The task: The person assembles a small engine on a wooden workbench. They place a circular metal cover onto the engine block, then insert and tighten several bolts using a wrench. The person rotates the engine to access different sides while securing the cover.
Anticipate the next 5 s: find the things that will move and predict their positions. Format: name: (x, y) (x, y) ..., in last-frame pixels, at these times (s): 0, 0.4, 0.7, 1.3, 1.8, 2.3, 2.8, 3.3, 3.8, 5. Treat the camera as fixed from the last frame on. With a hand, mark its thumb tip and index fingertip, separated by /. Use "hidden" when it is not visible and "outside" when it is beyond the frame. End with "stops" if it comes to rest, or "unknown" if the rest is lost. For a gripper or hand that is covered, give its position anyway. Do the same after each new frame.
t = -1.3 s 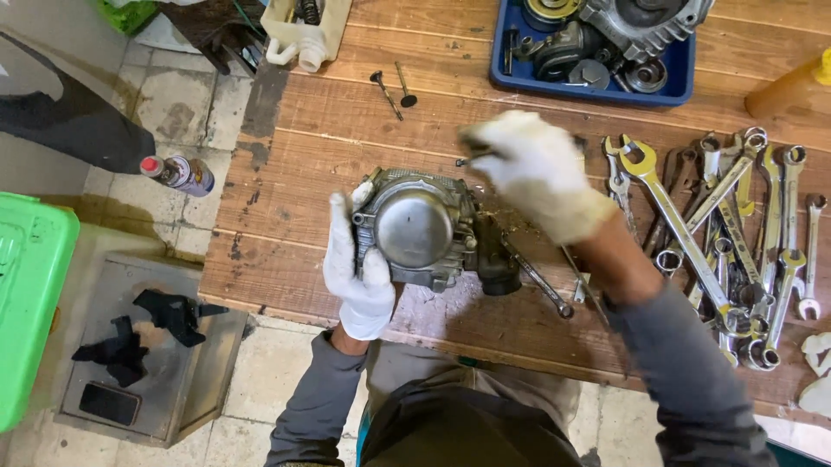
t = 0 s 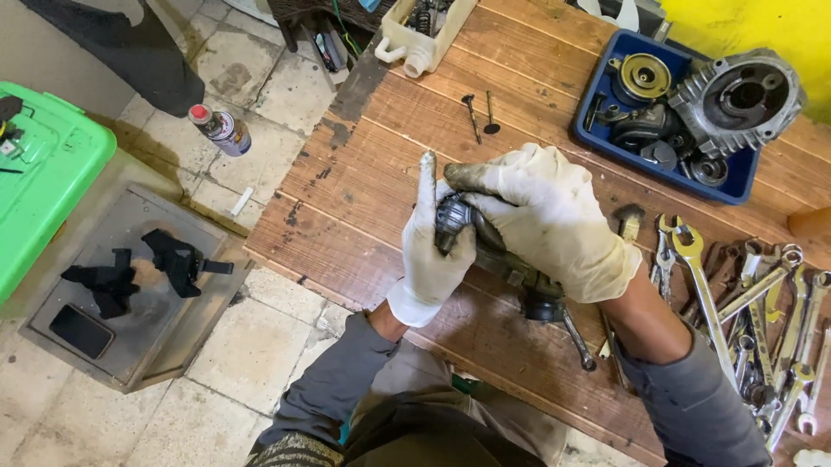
right hand: (468, 185)/(453, 177) (472, 180)/(456, 181) (494, 159)/(497, 182) (458, 186)/(482, 175) (467, 184)/(491, 175) (459, 181)/(486, 174) (463, 185)/(487, 170) (458, 183)/(485, 168) (458, 178)/(481, 172) (463, 183)/(463, 160)

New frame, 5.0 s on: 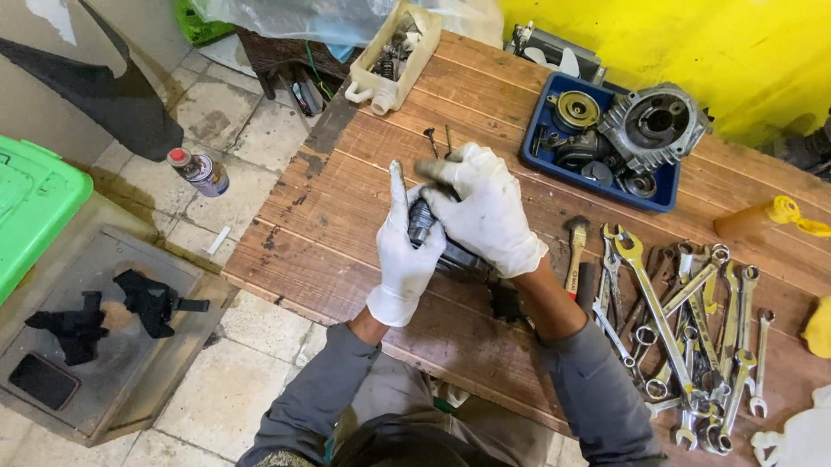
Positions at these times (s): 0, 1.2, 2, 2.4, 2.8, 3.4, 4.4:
small metal engine block with round cover: (448, 240) (451, 237) (461, 232) stops
left hand: (437, 229)/(396, 163) (431, 206)/(388, 161) (435, 192)/(403, 153) (444, 197)/(408, 149) (440, 197)/(408, 148) stops
right hand: (424, 194)/(423, 175) (429, 177)/(437, 173) (437, 168)/(447, 164) (432, 167)/(450, 158) stops

